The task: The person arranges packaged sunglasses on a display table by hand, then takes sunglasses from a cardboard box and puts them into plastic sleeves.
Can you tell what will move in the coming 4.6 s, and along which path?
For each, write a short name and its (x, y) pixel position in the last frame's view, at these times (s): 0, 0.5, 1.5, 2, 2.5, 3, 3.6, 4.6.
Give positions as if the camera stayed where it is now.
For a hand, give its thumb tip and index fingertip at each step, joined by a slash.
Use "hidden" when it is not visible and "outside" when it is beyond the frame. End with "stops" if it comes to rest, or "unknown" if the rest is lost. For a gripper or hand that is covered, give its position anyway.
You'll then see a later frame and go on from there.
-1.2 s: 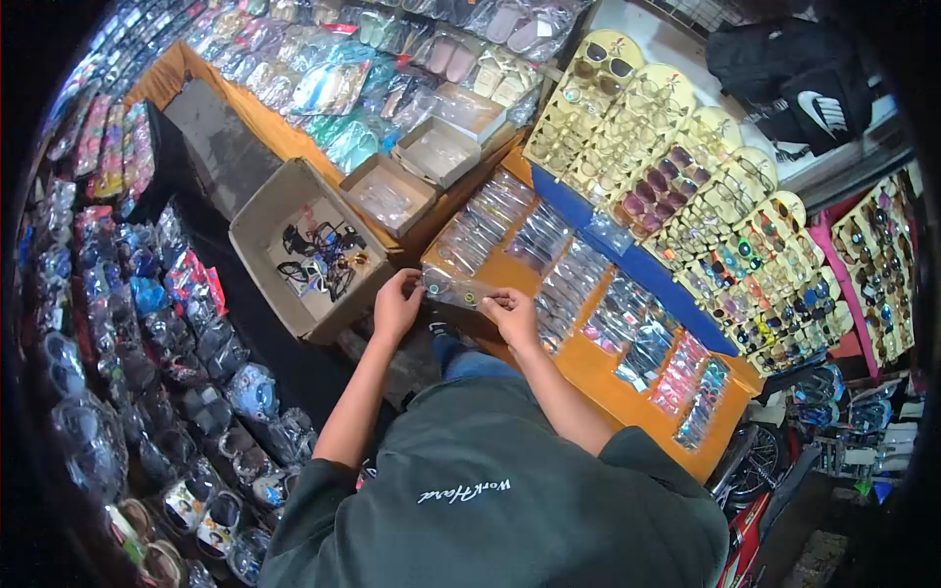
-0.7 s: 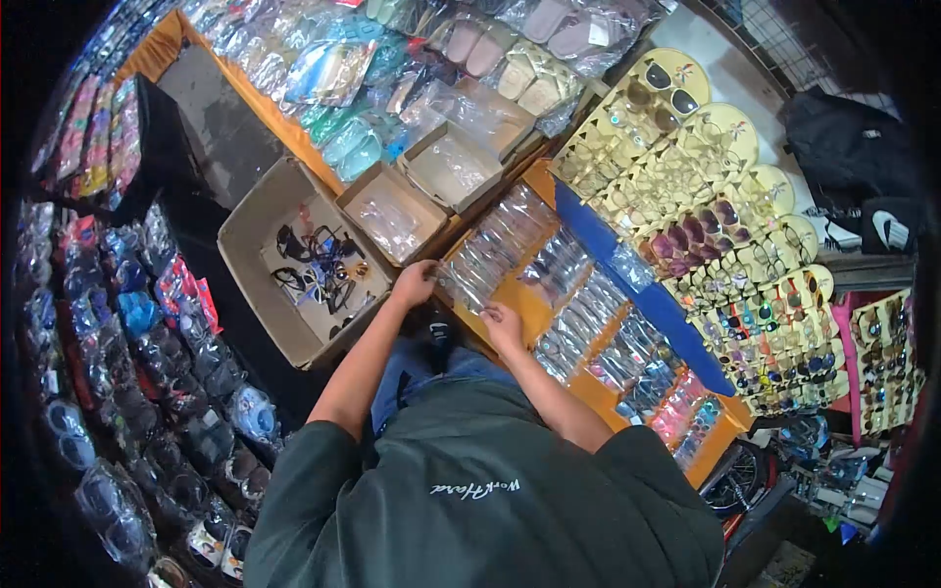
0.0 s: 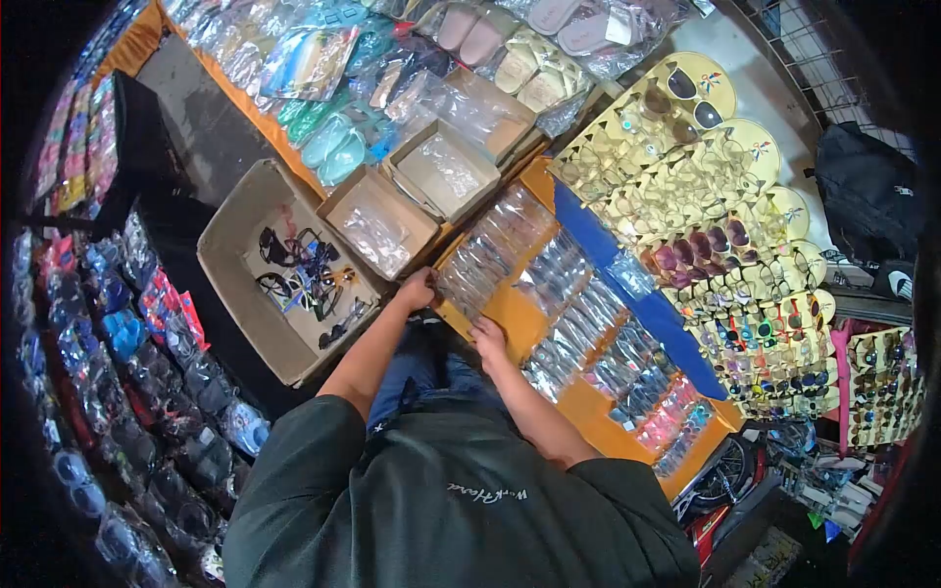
empty clear plastic sleeve: hidden hidden hidden (460, 111) (464, 113) (463, 116) (469, 107) (376, 260)
left hand: (433, 291)/(437, 278) (431, 292)/(433, 279) (409, 303)/(407, 288) (333, 317)/(330, 305) (315, 345)/(311, 337) (324, 338)/(322, 331) (327, 336)/(323, 326) (336, 271)/(332, 254)
right hand: (469, 327)/(473, 315) (465, 328)/(470, 316) (496, 285)/(501, 279) (480, 138)/(486, 130) (474, 141)/(483, 127) (489, 134)/(489, 133) (511, 117)/(511, 119) (438, 251)/(439, 248)

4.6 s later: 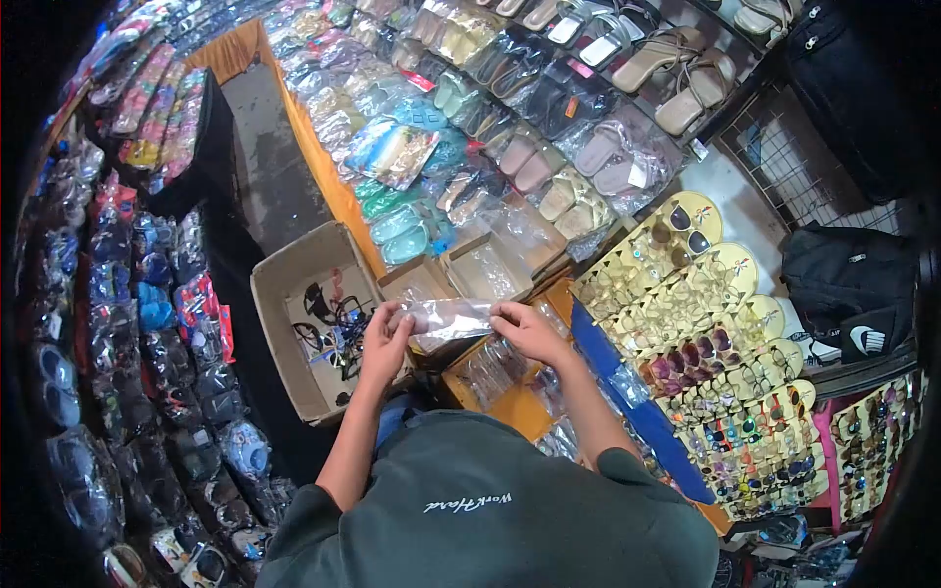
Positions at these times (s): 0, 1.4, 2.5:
empty clear plastic sleeve: (445, 318) (318, 517) (242, 381)
left hand: (411, 319)/(409, 306) (322, 531)/(292, 498) (252, 408)/(229, 384)
right hand: (491, 323)/(490, 322) (353, 518)/(344, 499) (366, 347)/(372, 344)

